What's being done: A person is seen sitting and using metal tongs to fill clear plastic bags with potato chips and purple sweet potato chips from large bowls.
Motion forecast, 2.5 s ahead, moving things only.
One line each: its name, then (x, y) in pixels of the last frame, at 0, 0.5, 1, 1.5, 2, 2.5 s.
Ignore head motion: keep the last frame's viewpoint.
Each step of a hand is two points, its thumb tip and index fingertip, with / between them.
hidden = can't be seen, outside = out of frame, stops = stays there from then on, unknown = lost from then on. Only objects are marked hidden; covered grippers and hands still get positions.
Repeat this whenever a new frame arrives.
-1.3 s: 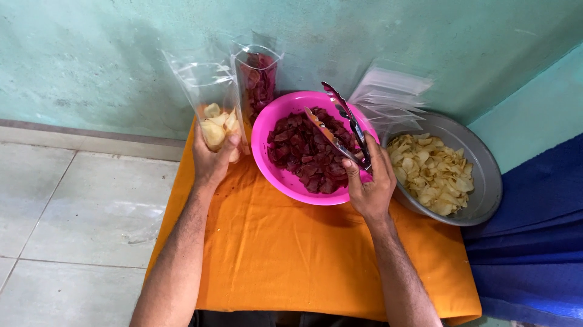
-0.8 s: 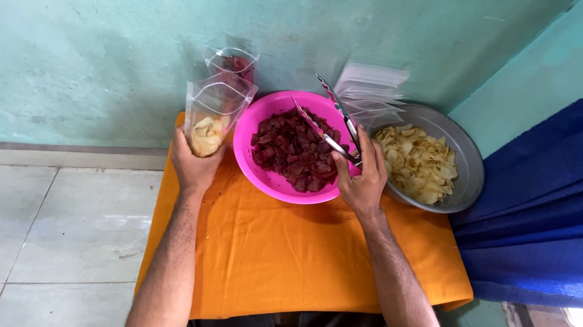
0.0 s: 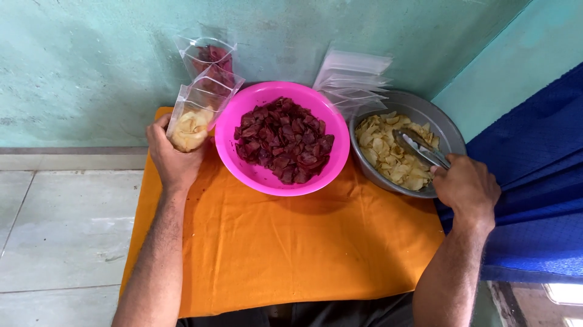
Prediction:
clear plastic bag of yellow potato chips: (200, 113) (202, 118) (209, 125) (215, 139) (212, 135) (209, 138)
metal tongs: (424, 151) (442, 115) (284, 127) (239, 144) (245, 139) (245, 151)
yellow potato chip: hidden (414, 73) (235, 119) hidden hidden hidden
left hand: (206, 133)/(173, 120) (197, 131)/(172, 115) (196, 130)/(169, 110) (197, 131)/(172, 114) (191, 128)/(167, 113) (185, 129)/(160, 113)
right hand: (436, 168)/(444, 160) (444, 144)/(455, 132) (320, 143)/(317, 127) (271, 150)/(263, 139) (276, 151)/(273, 129) (291, 148)/(265, 142)

